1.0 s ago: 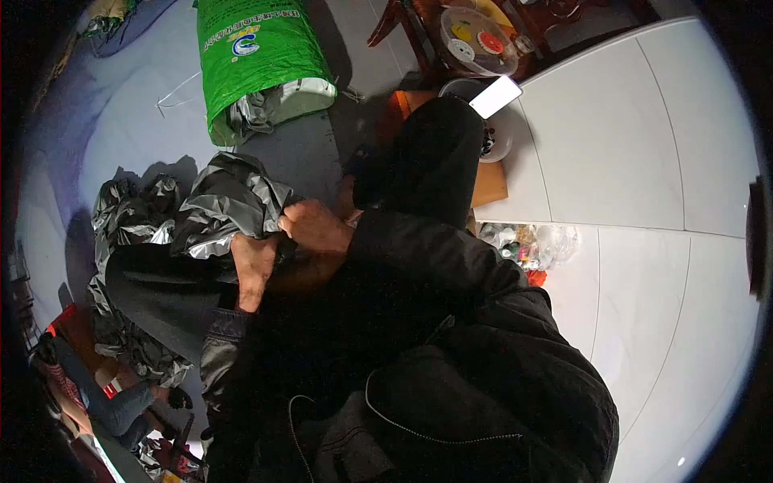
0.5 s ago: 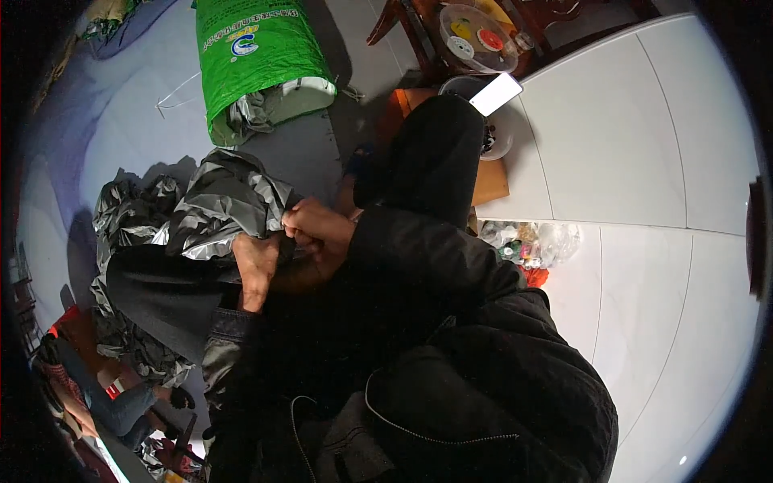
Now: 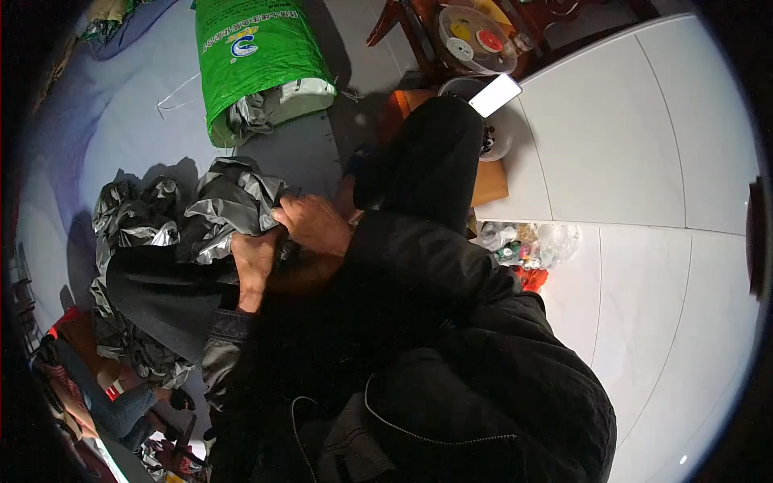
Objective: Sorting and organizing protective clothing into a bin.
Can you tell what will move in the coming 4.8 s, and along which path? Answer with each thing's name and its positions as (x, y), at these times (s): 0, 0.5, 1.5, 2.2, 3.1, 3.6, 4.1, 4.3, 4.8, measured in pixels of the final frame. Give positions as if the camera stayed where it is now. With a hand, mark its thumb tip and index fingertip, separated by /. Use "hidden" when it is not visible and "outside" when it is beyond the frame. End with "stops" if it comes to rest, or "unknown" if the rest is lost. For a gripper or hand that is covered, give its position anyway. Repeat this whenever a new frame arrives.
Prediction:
dark gray fabric garment: (234, 205) (233, 205) (276, 189) (287, 156) (54, 219) (114, 209) stops
silver-gray fabric garment: (250, 115) (250, 115) (250, 115) (250, 115) (250, 115) (250, 115) (244, 121) (253, 119) (271, 163)
left hand: (279, 221)/(272, 219) (280, 227)/(272, 218) (220, 209)/(229, 204) (252, 212)/(224, 194) (68, 244)/(48, 243) (104, 274)/(97, 263) (245, 240)/(239, 227) (245, 234)/(239, 222) (259, 234)/(251, 225)
right hand: (276, 219)/(287, 216) (277, 223)/(285, 217) (318, 149)/(326, 140) (329, 127)/(333, 116) (363, 117)/(351, 109) (270, 161)/(274, 164) (253, 126)/(266, 121) (264, 123)/(275, 120) (294, 160)/(296, 154)

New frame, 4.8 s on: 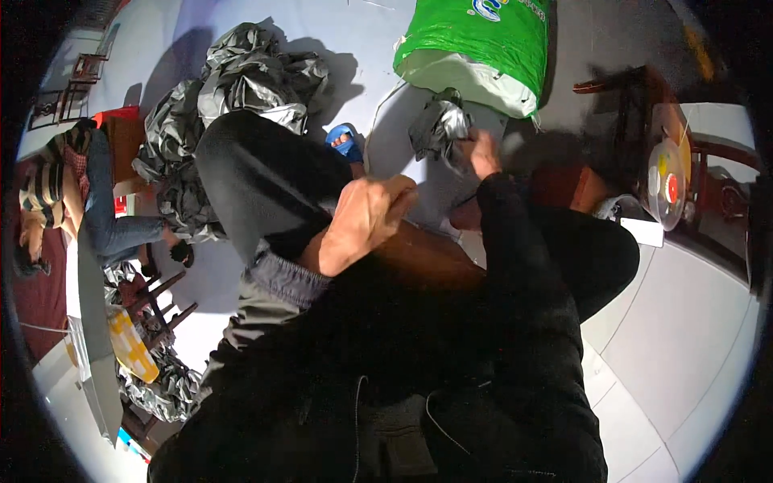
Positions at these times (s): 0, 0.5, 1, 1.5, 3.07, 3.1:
silver-gray fabric garment: (441, 127) (431, 144) (426, 171) (440, 188) (462, 199) (456, 199)
left hand: (409, 201)/(409, 187) (432, 175)/(424, 165) (394, 151)/(403, 139) (404, 173)/(410, 170) (424, 169)/(445, 166) (421, 167)/(440, 162)
right hand: (459, 138)/(463, 134) (454, 151)/(458, 153) (491, 157)/(479, 160) (453, 167)/(455, 157) (394, 266)/(392, 232) (395, 268)/(395, 232)

